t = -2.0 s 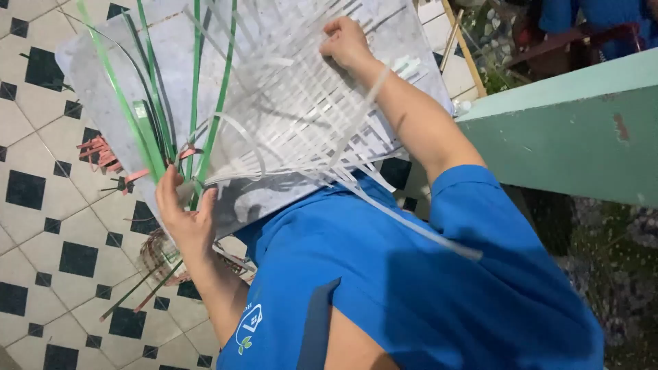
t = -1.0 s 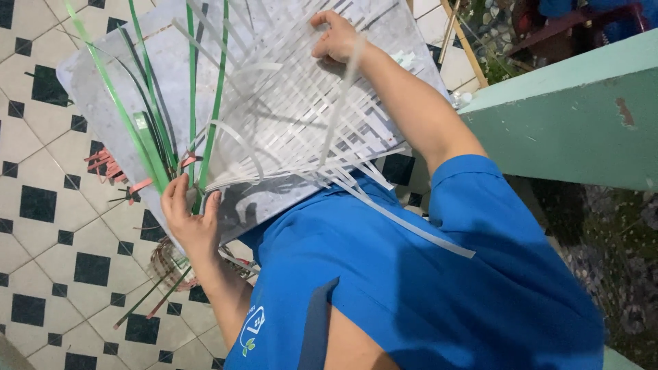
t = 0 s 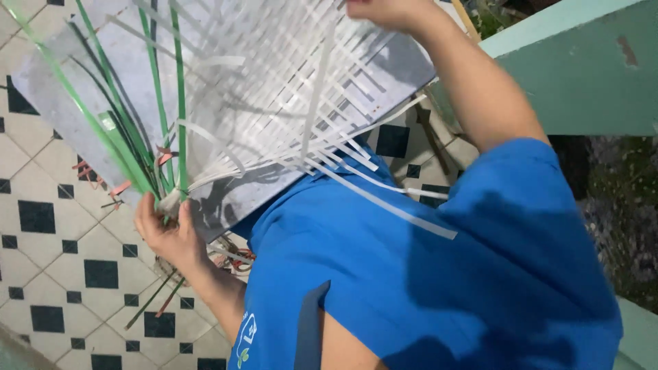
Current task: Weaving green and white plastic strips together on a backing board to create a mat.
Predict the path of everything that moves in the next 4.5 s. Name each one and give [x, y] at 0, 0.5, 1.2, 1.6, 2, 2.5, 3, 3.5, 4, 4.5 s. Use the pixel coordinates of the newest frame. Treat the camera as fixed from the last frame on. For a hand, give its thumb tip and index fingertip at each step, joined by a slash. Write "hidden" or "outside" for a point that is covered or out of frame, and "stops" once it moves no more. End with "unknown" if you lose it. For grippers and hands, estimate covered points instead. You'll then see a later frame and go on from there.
woven white plastic strip mat: [267, 92] [277, 95] [277, 97] [266, 104] [274, 93] [276, 101] [242, 105] [226, 78] [237, 48] [238, 95]
left hand: [183, 200]/[149, 194] [178, 202]/[171, 197] [186, 206]/[177, 203] [192, 220]/[176, 209] [209, 183]/[184, 146] [230, 221]/[183, 161] [253, 202]/[215, 177] [270, 176]/[231, 164] [278, 173]/[237, 143] [304, 186]/[297, 161]
right hand: [348, 11]/[347, 6] [366, 97]/[361, 94] [366, 98]/[361, 92] [362, 103]/[358, 91] [362, 107]/[353, 92] [360, 108]/[352, 89] [397, 58]/[398, 40] [315, 136]/[308, 93] [273, 87]/[266, 67] [308, 79]/[298, 63]

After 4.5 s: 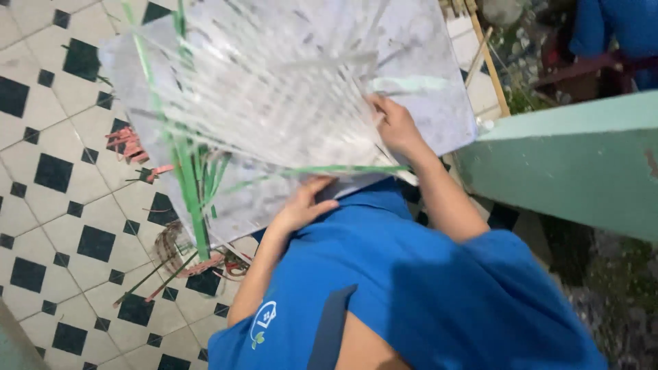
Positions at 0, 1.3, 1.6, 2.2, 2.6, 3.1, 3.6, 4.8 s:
woven white plastic strip mat: [303, 108] [310, 74] [319, 73] [311, 62] [315, 67] [314, 66] [330, 57] [315, 59]
left hand: [338, 203]/[335, 178] [308, 164]/[263, 140] [314, 165]/[275, 148] [334, 137]/[340, 122] [345, 136]/[344, 131] [359, 120]/[353, 103] [360, 132]/[365, 101] [364, 135]/[360, 108]
right hand: [369, 111]/[363, 95] [348, 180]/[349, 154] [357, 183]/[352, 166] [382, 144]/[388, 116] [330, 110]/[339, 121] [352, 117]/[351, 126] [376, 128]/[378, 131] [368, 99]/[362, 77]

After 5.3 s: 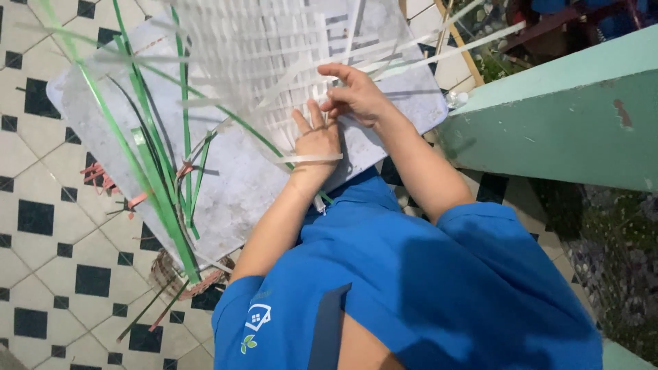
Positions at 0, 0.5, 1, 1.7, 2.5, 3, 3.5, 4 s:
woven white plastic strip mat: [272, 62] [286, 67] [288, 67] [285, 49] [285, 57] [285, 55] [288, 56] [294, 59]
left hand: [332, 135]/[332, 109] [308, 143]/[320, 119] [299, 151]/[315, 125] [301, 122]/[296, 87] [302, 122]/[298, 90] [301, 116]/[300, 91] [299, 106]/[300, 85] [310, 120]/[297, 87]
right hand: [327, 94]/[319, 70] [333, 102]/[327, 82] [338, 145]/[328, 122] [330, 156]/[313, 123] [315, 106]/[319, 98] [318, 84]/[319, 84] [455, 51]/[457, 43] [490, 60]/[491, 77]

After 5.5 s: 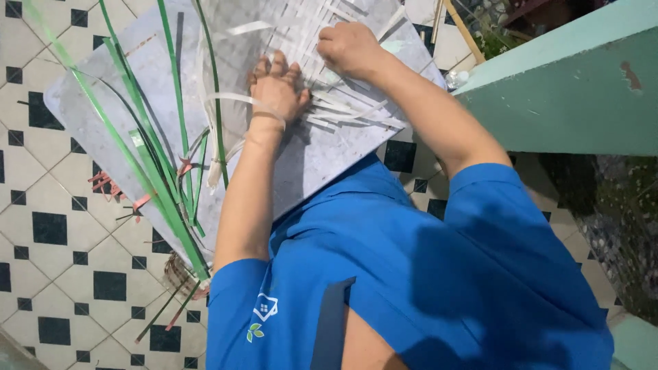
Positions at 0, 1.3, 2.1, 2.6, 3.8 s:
woven white plastic strip mat: [278, 46] [289, 57] [284, 56] [289, 58] [319, 55]
long green plastic strip: [178, 92] [178, 92] [178, 92] [178, 92] [198, 106]
left hand: [308, 93]/[297, 66] [314, 122]/[305, 95] [319, 126]/[306, 96] [317, 129]/[303, 99] [338, 131]/[327, 105]
right hand: [329, 53]/[331, 51] [371, 82]/[372, 80] [359, 75]/[353, 57] [345, 125]/[342, 110] [182, 115]/[181, 116]

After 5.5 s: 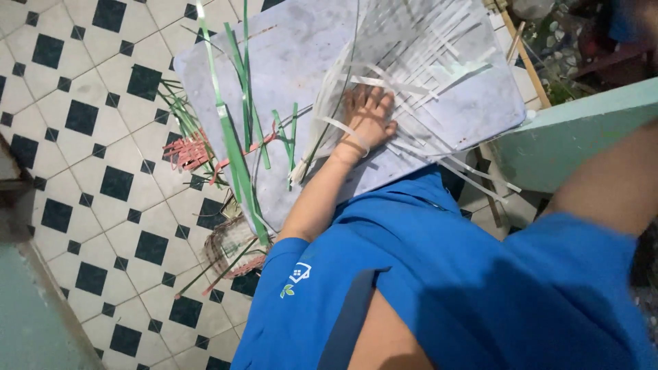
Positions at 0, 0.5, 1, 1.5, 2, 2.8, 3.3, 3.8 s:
long green plastic strip: hidden [516, 103] [510, 114] [499, 115] [515, 112] [497, 109] [447, 117] hidden
left hand: [394, 124]/[391, 93] [392, 123]/[389, 93] [377, 108]/[373, 81] [396, 117]/[398, 106] [380, 110]/[389, 95] [375, 146]/[389, 115] [370, 149]/[386, 128] [374, 147]/[389, 131]

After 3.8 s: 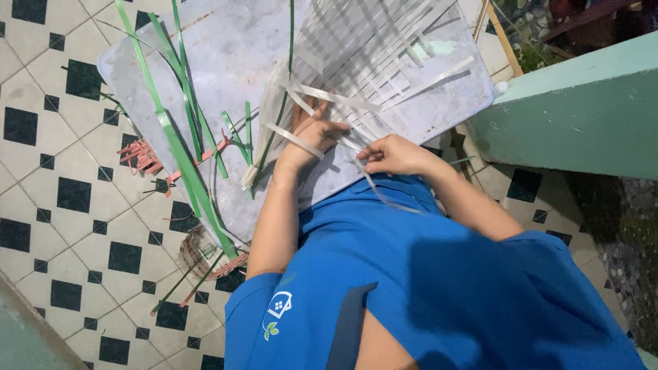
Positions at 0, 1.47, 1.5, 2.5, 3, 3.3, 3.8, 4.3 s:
left hand: [336, 145]/[352, 126] [311, 124]/[335, 109] [311, 123]/[334, 108] [326, 115]/[336, 110] [319, 123]/[334, 108] [331, 138]/[334, 111] stops
right hand: [366, 171]/[359, 159] [373, 163]/[360, 151] [374, 163]/[361, 152] [373, 163]/[360, 151] [375, 164]/[354, 141] [375, 164]/[353, 143] [378, 155]/[363, 133] [384, 109]/[382, 115]

